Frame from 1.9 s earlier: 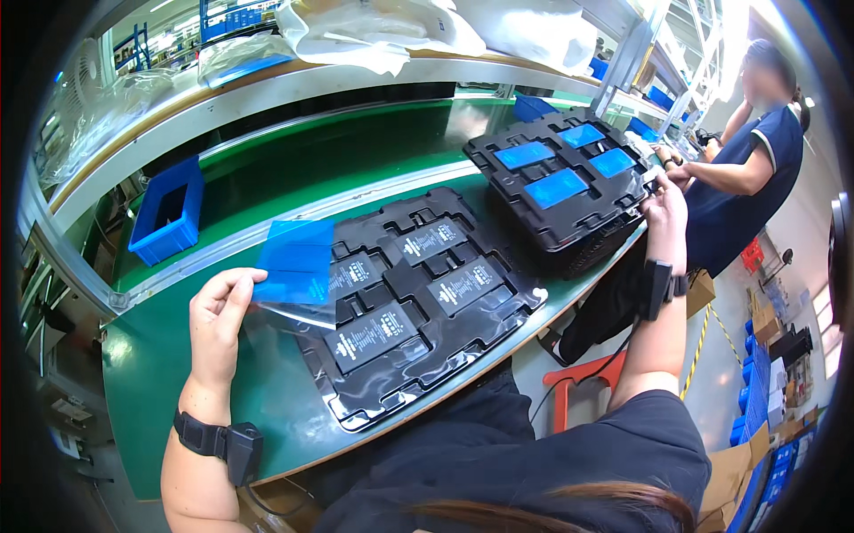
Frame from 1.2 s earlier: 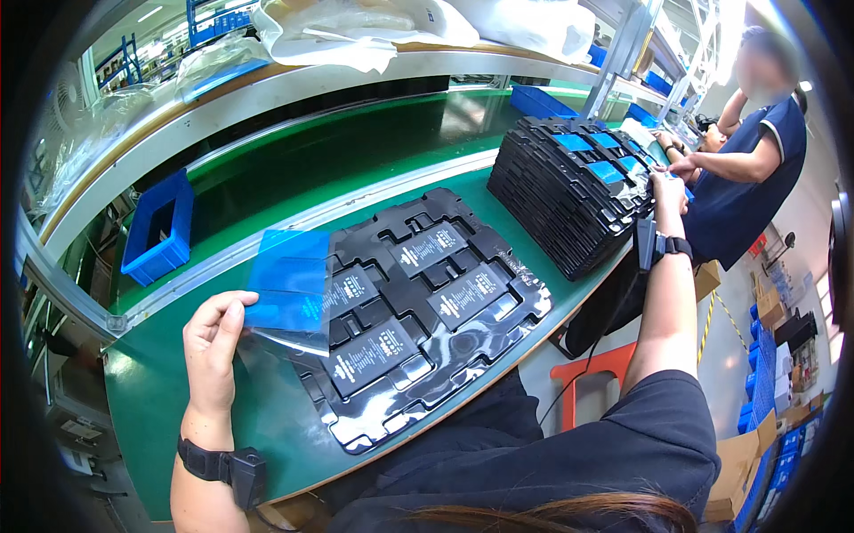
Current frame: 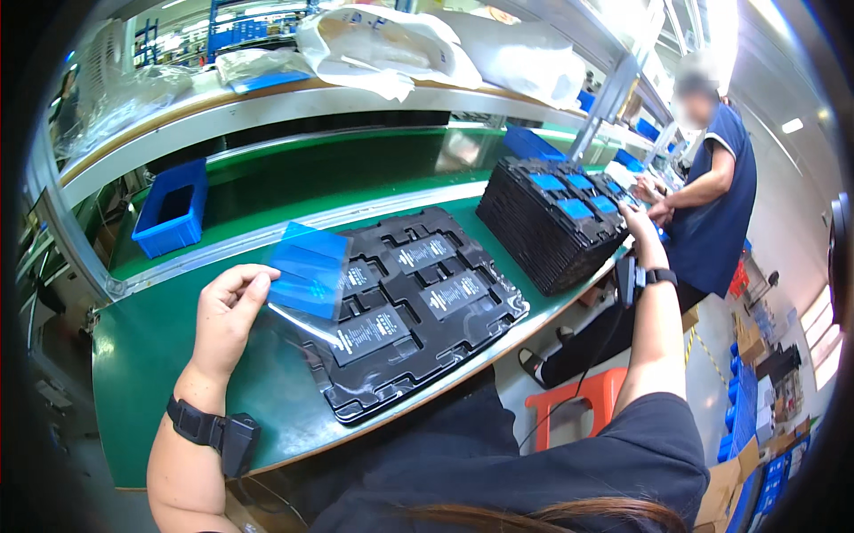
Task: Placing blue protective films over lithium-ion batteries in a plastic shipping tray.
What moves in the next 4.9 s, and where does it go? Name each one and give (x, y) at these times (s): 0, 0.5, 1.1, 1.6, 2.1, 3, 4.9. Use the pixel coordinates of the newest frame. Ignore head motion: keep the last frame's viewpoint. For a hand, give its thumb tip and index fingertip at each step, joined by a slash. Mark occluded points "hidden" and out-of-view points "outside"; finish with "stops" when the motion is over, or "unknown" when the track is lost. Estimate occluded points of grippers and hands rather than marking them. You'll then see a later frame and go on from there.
clear backing sheet for blue films: (307, 280) (300, 280) (291, 276) (309, 236) (299, 269) (306, 284) (222, 215)
blue protective film: hidden hidden hidden hidden hidden (310, 270) (322, 250)
left hand: (265, 279)/(274, 277) (255, 274)/(265, 274) (244, 268)/(252, 269) (278, 227)/(277, 214) (280, 260)/(273, 238) (275, 258)/(283, 262) (193, 221)/(202, 227)
right hand: (616, 204)/(626, 205) (552, 228)/(556, 208) (544, 233)/(553, 218) (388, 275)/(380, 231) (303, 289)/(293, 236) (318, 265)/(312, 249) (332, 231)/(346, 234)

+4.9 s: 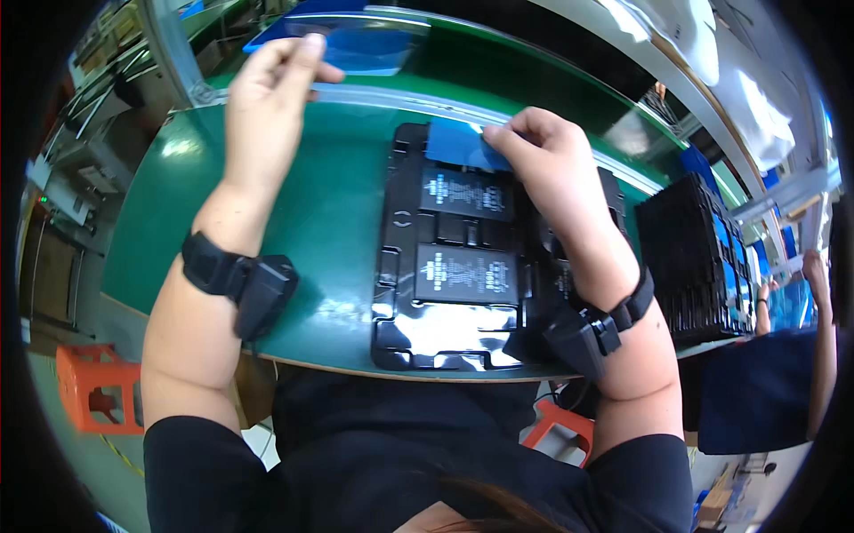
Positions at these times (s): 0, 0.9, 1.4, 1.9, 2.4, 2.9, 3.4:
clear backing sheet for blue films: (360, 48) (396, 80) (400, 91) (403, 92) (405, 92) stops
blue protective film: (466, 145) (477, 179) (464, 191) (465, 192) (436, 226) (463, 143) (479, 144)
left hand: (318, 40)/(327, 54) (363, 77)/(367, 83) (366, 84)/(372, 96) unknown
right hand: (489, 130)/(501, 143) (497, 171)/(509, 181) (490, 176)/(505, 181) (488, 176)/(501, 181) (469, 235)/(468, 219) (490, 178)/(490, 165) (508, 156)/(504, 145)

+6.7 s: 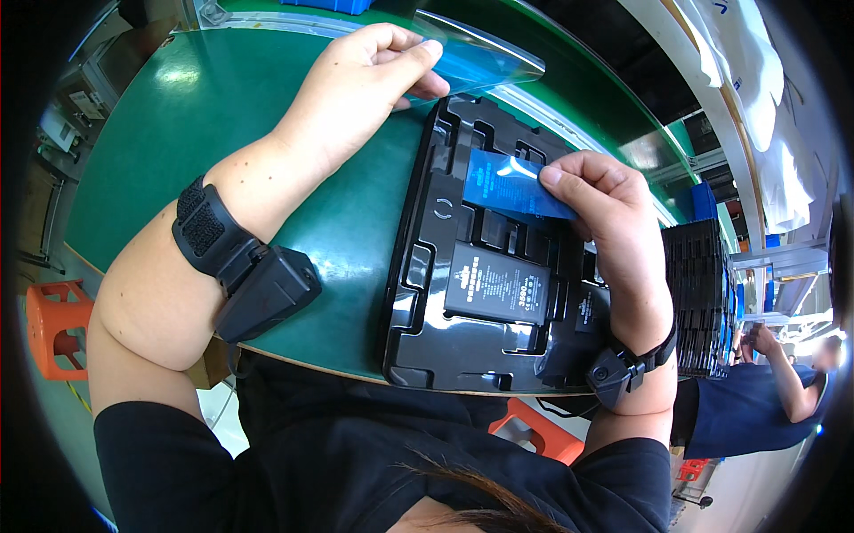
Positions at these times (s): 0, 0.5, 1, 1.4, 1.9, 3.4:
right hand: (551, 172)/(545, 182) (545, 175)/(538, 182) (547, 177)/(552, 176) (558, 192)/(563, 162) (523, 223)/(522, 183) (526, 209)/(521, 185)

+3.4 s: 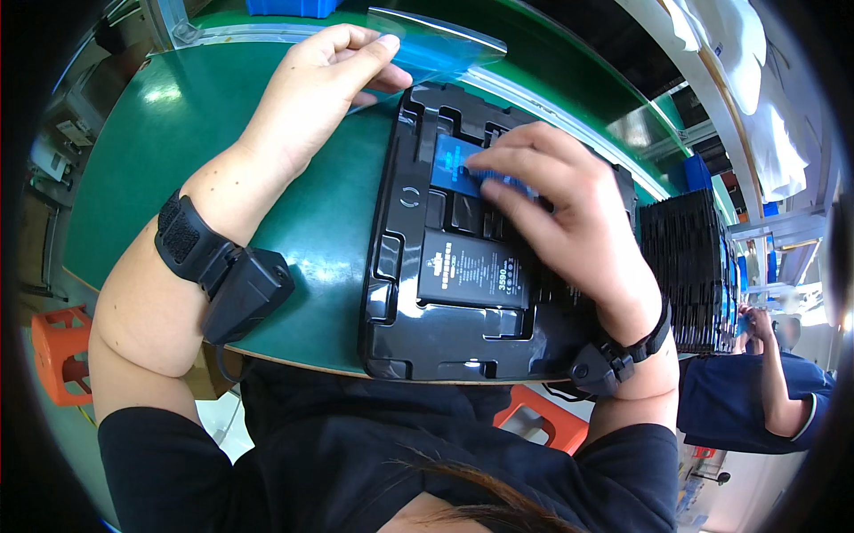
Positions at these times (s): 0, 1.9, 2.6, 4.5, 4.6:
right hand: (501, 189)/(492, 165) (500, 158)/(525, 122) (534, 219)/(511, 167) (508, 180)/(516, 163) (511, 178)/(519, 162)

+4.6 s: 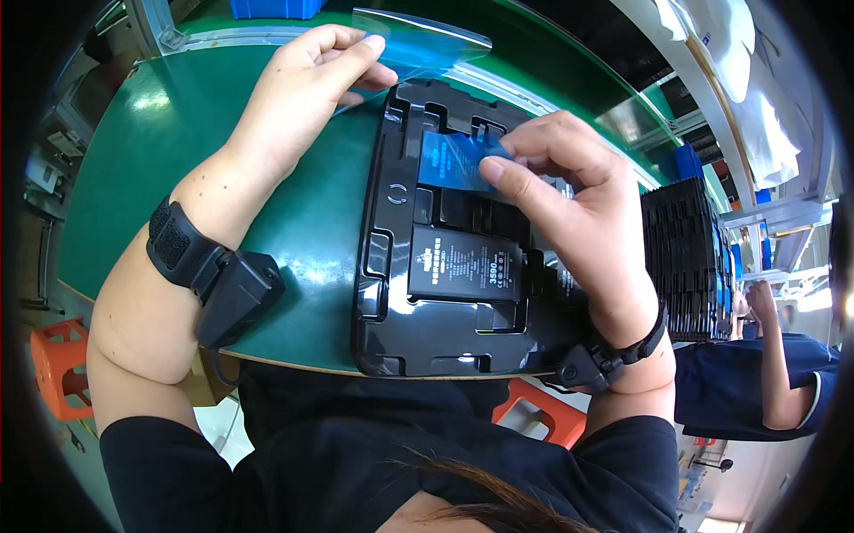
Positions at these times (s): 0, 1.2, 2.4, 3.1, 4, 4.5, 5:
blue protective film: (462, 163) (442, 166) (476, 160) stops
right hand: (497, 173)/(505, 157) (509, 206)/(505, 187) (520, 144)/(523, 151) stops

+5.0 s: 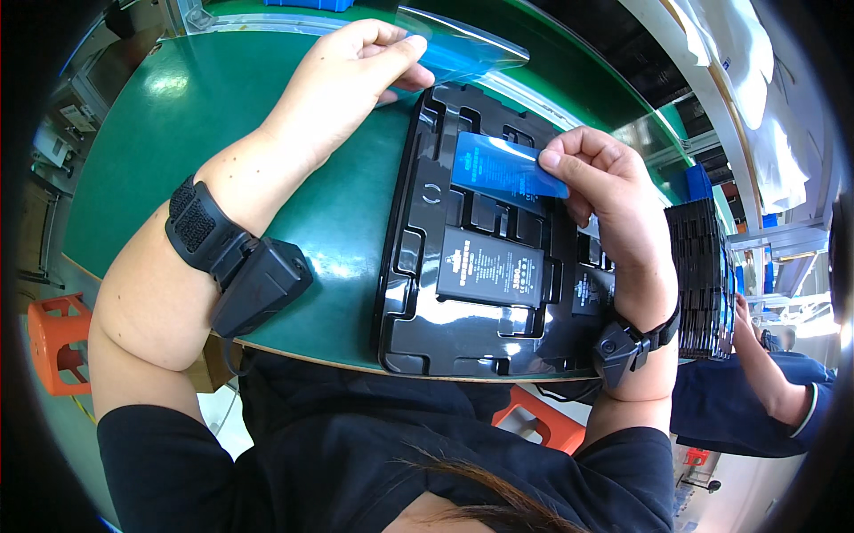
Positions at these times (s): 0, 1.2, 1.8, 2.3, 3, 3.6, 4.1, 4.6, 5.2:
clear backing sheet for blue films: (460, 49) (457, 52) (541, 127) (547, 114) (553, 93) (523, 78) (477, 52) (466, 77) (444, 73)
blue protective film: hidden hidden hidden (576, 123) (613, 108) (666, 102) (616, 88) (570, 110) (586, 130)
left hand: (423, 41)/(418, 46) (422, 39)/(418, 47) (475, 110)/(509, 89) (476, 126)/(501, 70) (442, 73)/(449, 67) (418, 54)/(413, 52) (412, 44)/(428, 3) (410, 52)/(424, 28) (401, 53)/(415, 27)
right hand: (549, 154)/(550, 161) (566, 181)/(566, 147) (540, 174)/(585, 81) (568, 142)/(569, 128) (643, 129)/(630, 106) (670, 127)/(658, 113) (628, 114)/(608, 107) (588, 134)/(587, 105) (630, 172)/(637, 128)

